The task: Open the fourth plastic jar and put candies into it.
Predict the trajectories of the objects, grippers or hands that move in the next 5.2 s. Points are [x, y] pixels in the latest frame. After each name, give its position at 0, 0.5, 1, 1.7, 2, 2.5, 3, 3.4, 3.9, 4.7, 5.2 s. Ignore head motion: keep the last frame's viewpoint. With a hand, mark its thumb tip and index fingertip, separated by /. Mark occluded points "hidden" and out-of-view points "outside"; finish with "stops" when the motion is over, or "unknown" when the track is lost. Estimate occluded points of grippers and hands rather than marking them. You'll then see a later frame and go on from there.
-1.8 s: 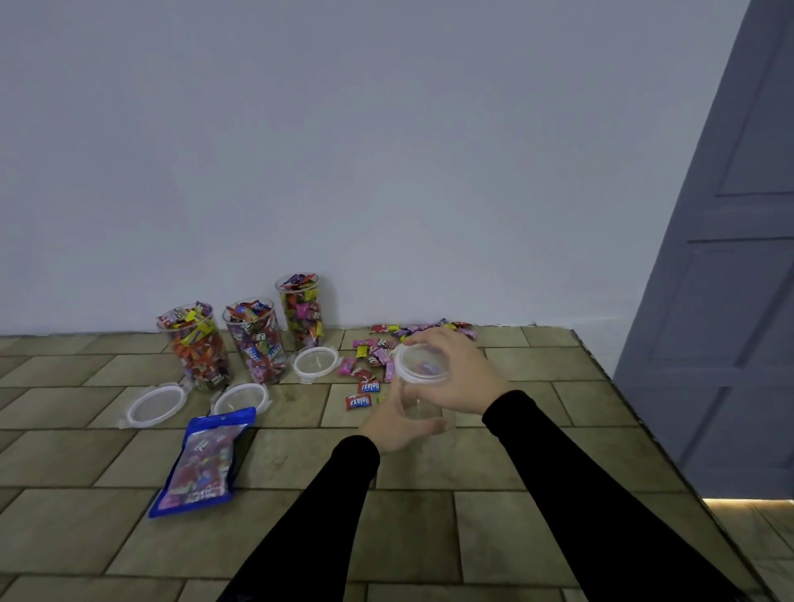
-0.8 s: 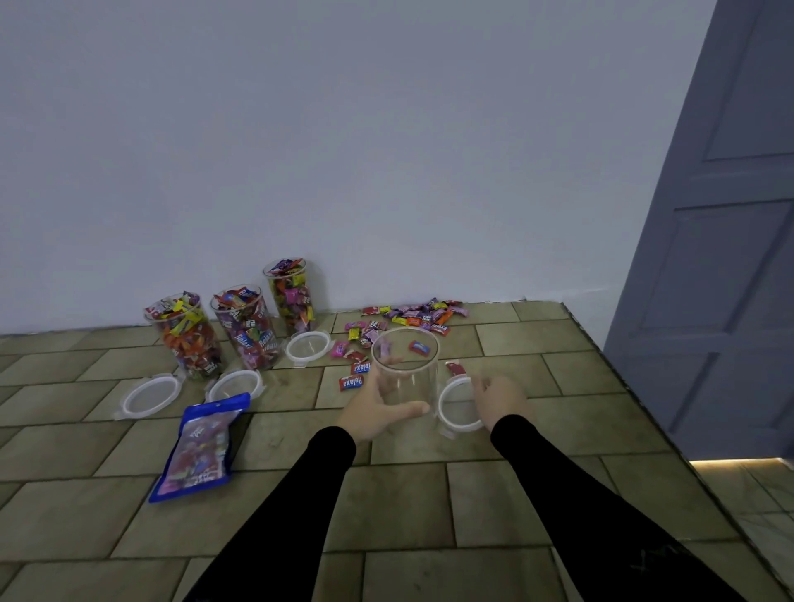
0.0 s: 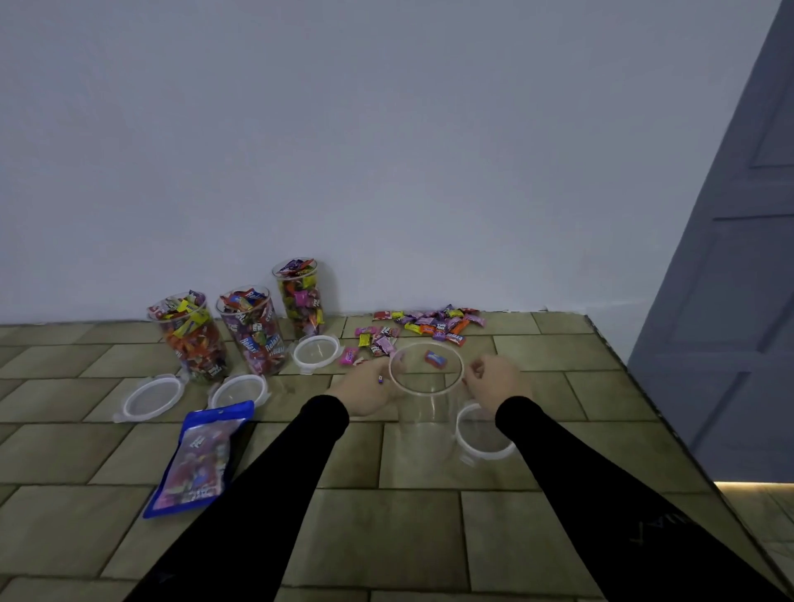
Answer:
handful of mostly purple candies: [416, 321] [416, 321] [424, 315] [426, 325] [425, 330] [428, 332] [418, 305] [407, 266] [417, 303] [414, 325] [427, 429]
handful of orange and pink candies: [455, 320] [455, 320] [446, 314] [451, 329] [449, 331] [457, 325] [460, 291] [472, 278] [470, 298] [463, 306] [460, 306]
left hand: [396, 386]/[406, 368] [429, 356]/[418, 332] [440, 318]/[430, 309] [433, 327]/[428, 324] [432, 327]/[428, 325] [437, 329]/[430, 327] [427, 298]/[424, 297] [411, 256]/[411, 254] [423, 296]/[421, 293] [420, 327]/[413, 331] [402, 304]/[418, 303]
right hand: [468, 366]/[471, 373] [447, 342]/[451, 334] [442, 319]/[441, 313] [441, 330]/[449, 331] [436, 323]/[447, 325] [440, 314]/[445, 325] [463, 261]/[457, 281] [489, 244]/[473, 255] [494, 257]/[470, 273] [493, 269]/[465, 284] [491, 267]/[463, 282]

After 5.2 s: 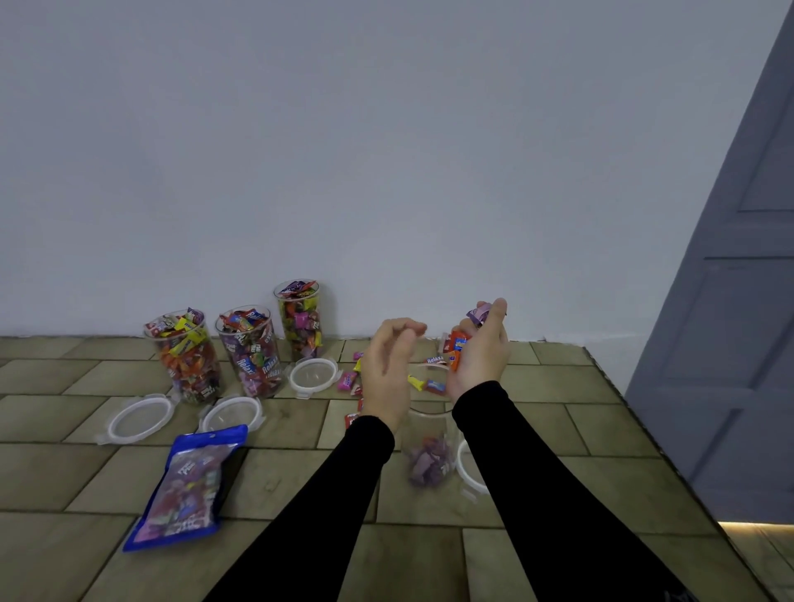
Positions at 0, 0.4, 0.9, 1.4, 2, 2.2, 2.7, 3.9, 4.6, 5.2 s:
handful of orange and pink candies: [465, 336] [452, 337] [442, 341] [439, 348] [431, 447] [431, 447] hidden hidden hidden hidden
handful of red and pink candies: hidden [362, 373] [362, 373] [362, 373] [362, 373] [362, 373] [378, 369] [392, 362] [396, 312] [406, 301]
handful of red and blue candies: hidden hidden hidden hidden hidden [442, 372] [442, 372] hidden [444, 316] [459, 303]
left hand: [410, 333]/[425, 332] [389, 349]/[443, 378] [394, 347]/[444, 378] [405, 346]/[437, 378] [403, 345]/[446, 376] [384, 337]/[434, 366] [403, 373]/[388, 357] [397, 354]/[387, 374] [410, 308]/[409, 318] [413, 284]/[421, 294]
right hand: [498, 299]/[471, 312] [479, 295]/[456, 319] [435, 316]/[442, 329] [428, 323]/[432, 333] [449, 313]/[446, 320] [472, 312]/[465, 316] [431, 374]/[444, 356] [406, 349]/[415, 362] [450, 279]/[439, 308] [481, 255]/[457, 291]

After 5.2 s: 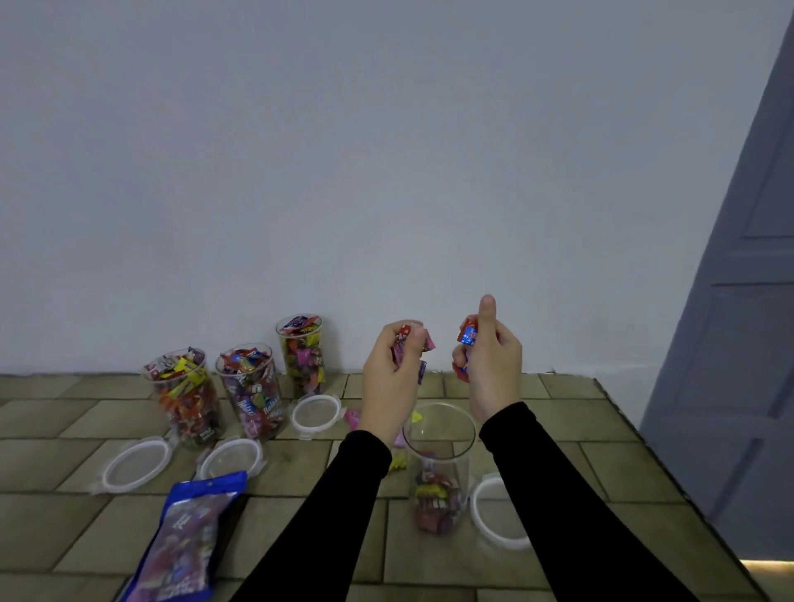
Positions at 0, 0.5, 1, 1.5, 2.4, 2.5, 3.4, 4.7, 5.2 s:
handful of red and pink candies: [411, 345] [420, 382] [418, 386] [435, 490] hidden hidden hidden hidden hidden
handful of red and blue candies: [465, 344] [473, 372] [467, 374] [465, 375] [456, 372] [451, 377] [434, 488] stops
handful of mixed wrapped candies: hidden hidden hidden hidden [362, 437] [362, 437] [362, 437] [382, 407] [377, 419]
handful of yellow and pink candies: hidden hidden hidden hidden hidden hidden hidden [398, 389] [404, 407]
left hand: [418, 326]/[426, 335] [431, 359]/[436, 374] [437, 377]/[443, 382] [405, 392]/[429, 374] [386, 396]/[442, 410] [390, 396]/[442, 410] [388, 395]/[439, 410] [385, 407]/[383, 406] [386, 414]/[373, 421]
right hand: [488, 295]/[464, 333] [503, 337]/[468, 365] [494, 336]/[462, 364] [493, 338]/[462, 364] [473, 338]/[457, 366] [464, 340]/[456, 368] [460, 341]/[439, 336] [396, 400]/[389, 386] [395, 407]/[405, 404]

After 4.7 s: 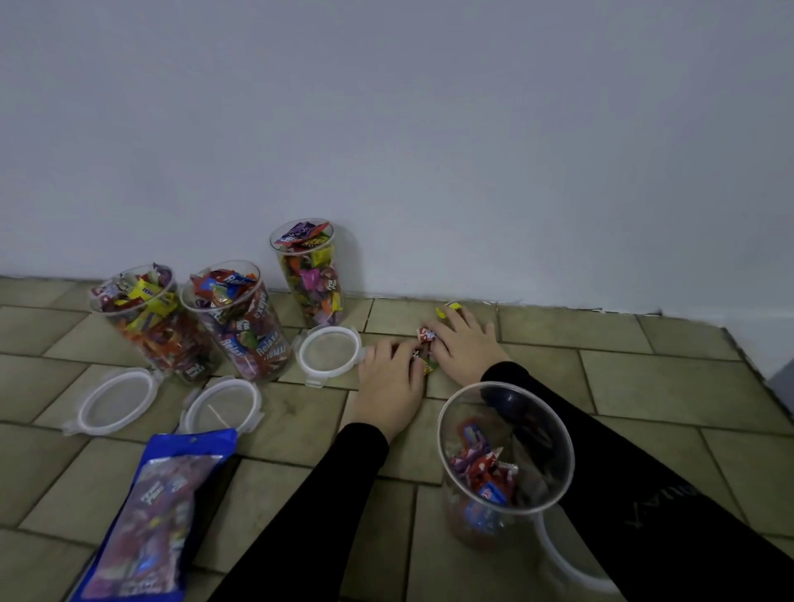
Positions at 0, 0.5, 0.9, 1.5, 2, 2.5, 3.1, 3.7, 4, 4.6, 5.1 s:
handful of mixed wrapped candies: [416, 356] [407, 371] [417, 371] [420, 355] [445, 308] [483, 406] hidden hidden hidden hidden hidden
handful of yellow and pink candies: [437, 325] [444, 349] [453, 361] [507, 321] [536, 296] [530, 329] [520, 329] [507, 338] [503, 328] [467, 474] [467, 474]
few red and blue candies: hidden hidden hidden hidden hidden hidden [378, 445] [378, 445] [378, 445] [378, 445] [401, 412]
left hand: [419, 356]/[417, 347] [420, 362]/[403, 368] [425, 364]/[420, 358] [425, 345]/[434, 342] [444, 277]/[460, 271] [472, 324]/[497, 346] [486, 378]/[498, 362] [430, 358]/[506, 397] [430, 358]/[510, 394] [418, 364]/[495, 397] [405, 398]/[412, 380]
right hand: [434, 339]/[425, 319] [432, 350]/[446, 345] [439, 359]/[452, 357] [491, 311]/[498, 331] [552, 256]/[546, 289] [562, 293]/[545, 331] [546, 296]/[529, 323] [534, 305]/[512, 331] [521, 322]/[506, 349] [510, 370]/[482, 382] [465, 415]/[468, 409]

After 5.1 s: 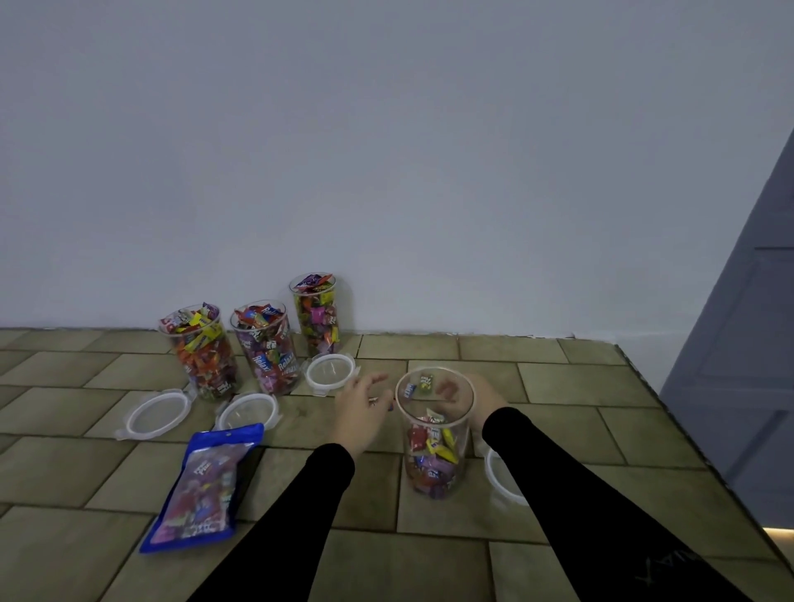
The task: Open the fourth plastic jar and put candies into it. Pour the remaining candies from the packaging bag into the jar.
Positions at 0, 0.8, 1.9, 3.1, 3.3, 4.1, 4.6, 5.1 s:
blue-edged candy bag: [202, 489] [202, 489] [202, 489] [202, 489] [202, 489] [202, 489] [202, 489] [225, 468]
few red and blue candies: [388, 397] [403, 385] [384, 332] hidden hidden hidden hidden hidden
few yellow and red candies: [429, 386] [418, 381] [454, 329] [443, 347] [442, 350] hidden hidden hidden
left hand: [390, 391]/[394, 379] [406, 395]/[407, 389] [379, 327]/[387, 311] [372, 360]/[433, 376] [379, 362]/[436, 376] [290, 382]/[302, 385] [207, 431]/[199, 428] [222, 401]/[220, 395]
right hand: [433, 403]/[435, 399] [419, 382]/[415, 379] [449, 322]/[440, 308] [439, 345]/[432, 337] [421, 357]/[416, 359] [299, 387]/[299, 387] [258, 427]/[266, 441] [239, 412]/[249, 426]

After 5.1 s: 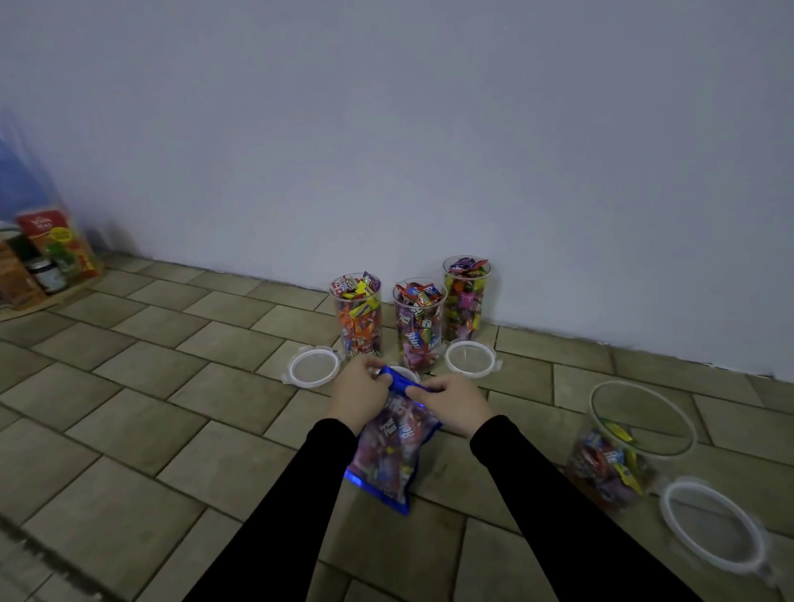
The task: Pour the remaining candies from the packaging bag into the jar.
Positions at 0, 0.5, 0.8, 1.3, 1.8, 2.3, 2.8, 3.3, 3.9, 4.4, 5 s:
blue-edged candy bag: [393, 438] [486, 443] [520, 446] [514, 432] [503, 416] [509, 385] [541, 411] [541, 384] [560, 360] [619, 342] [644, 365]
left hand: [386, 372]/[383, 364] [491, 369]/[471, 385] [514, 381]/[512, 395] [486, 373]/[479, 391] [499, 371]/[479, 350] [511, 380]/[495, 334] [537, 368]/[499, 322] [543, 397]/[488, 383] [489, 324]/[503, 332] [526, 264]/[529, 280] [583, 277]/[580, 281]
right hand: [406, 387]/[410, 402] [484, 394]/[480, 397] [510, 398]/[513, 408] [523, 382]/[512, 391] [501, 354]/[503, 366] [520, 335]/[524, 349] [501, 366]/[501, 372] [546, 318]/[544, 331] [619, 292]/[611, 273] [670, 312]/[668, 318] [677, 394]/[682, 413]

